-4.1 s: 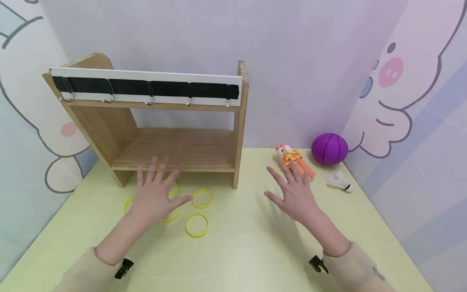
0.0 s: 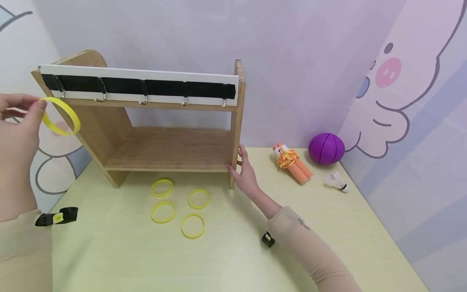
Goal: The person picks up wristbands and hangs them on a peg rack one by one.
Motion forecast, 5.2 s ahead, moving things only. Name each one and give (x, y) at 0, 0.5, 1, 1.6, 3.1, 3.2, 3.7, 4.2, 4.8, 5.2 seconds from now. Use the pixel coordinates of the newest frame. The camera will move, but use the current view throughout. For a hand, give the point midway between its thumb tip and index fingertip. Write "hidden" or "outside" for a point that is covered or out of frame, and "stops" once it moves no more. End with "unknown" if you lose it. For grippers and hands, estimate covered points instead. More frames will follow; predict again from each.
yellow wristband: (60, 116) (64, 113) (71, 112) stops
yellow wristband: (163, 213) (163, 213) (163, 213) (163, 213) (163, 213) (163, 212) (163, 211) (162, 210) (160, 198) (154, 178)
left hand: (30, 95) (34, 92) (40, 95) (88, 124) (158, 212) (158, 210) (159, 206) (160, 202) (157, 194) (143, 174)

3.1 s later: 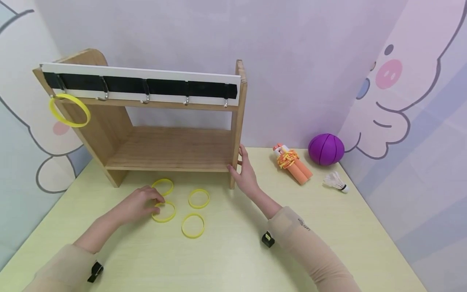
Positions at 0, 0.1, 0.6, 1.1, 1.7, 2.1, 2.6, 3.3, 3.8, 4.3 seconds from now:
yellow wristband: (163, 212) (163, 212) (163, 210) (162, 209) (160, 198) (154, 177) (142, 147) (104, 108) (100, 109) (110, 113)
left hand: (158, 211) (158, 209) (160, 205) (160, 201) (157, 193) (144, 173) (119, 147) (79, 117) (81, 121) (94, 129)

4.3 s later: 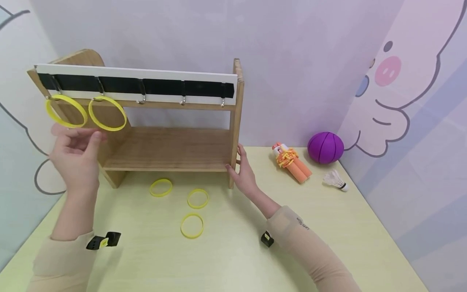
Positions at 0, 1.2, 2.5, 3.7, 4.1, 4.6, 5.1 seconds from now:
yellow wristband: (161, 187) (161, 187) (160, 189) (161, 190) (162, 187) (163, 171) (157, 150)
left hand: (90, 131) (149, 179) (154, 204) (155, 194) (154, 185) (153, 168) (145, 144)

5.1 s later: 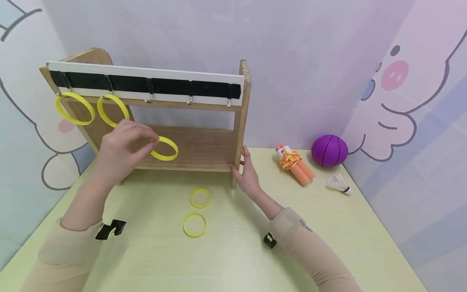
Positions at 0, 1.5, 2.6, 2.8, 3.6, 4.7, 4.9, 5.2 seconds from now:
yellow wristband: (163, 148) (150, 113) (157, 112) stops
yellow wristband: (195, 225) (195, 225) (195, 225) (195, 225) (195, 225) (193, 223) (193, 221) (193, 215)
left hand: (152, 143) (136, 94) (183, 169) (191, 187) (194, 213) (192, 214) (192, 211) (194, 204)

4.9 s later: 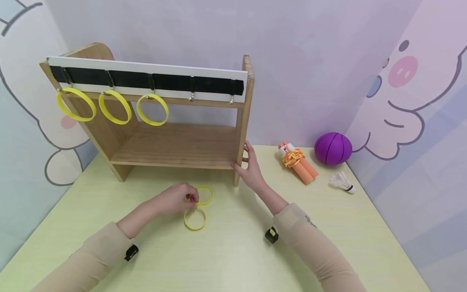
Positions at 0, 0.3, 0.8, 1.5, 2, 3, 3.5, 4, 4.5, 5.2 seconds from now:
yellow wristband: (195, 218) (194, 212) (194, 190) (193, 151) (188, 115) (193, 111) stops
left hand: (194, 209) (196, 202) (194, 179) (186, 135) (176, 94) (182, 93) (188, 115) (197, 155) (192, 183) (191, 202)

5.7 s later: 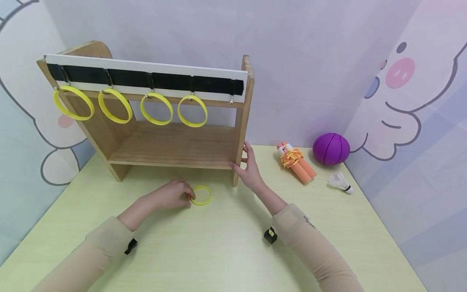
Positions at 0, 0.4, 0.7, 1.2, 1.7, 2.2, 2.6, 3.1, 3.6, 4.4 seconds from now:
yellow wristband: (201, 195) (201, 194) (199, 194) (199, 193) (201, 193) (205, 180) (207, 168) (218, 145) (228, 114) (228, 115)
left hand: (190, 206) (191, 203) (191, 200) (193, 195) (197, 192) (200, 181) (200, 169) (207, 143) (213, 118) (216, 121)

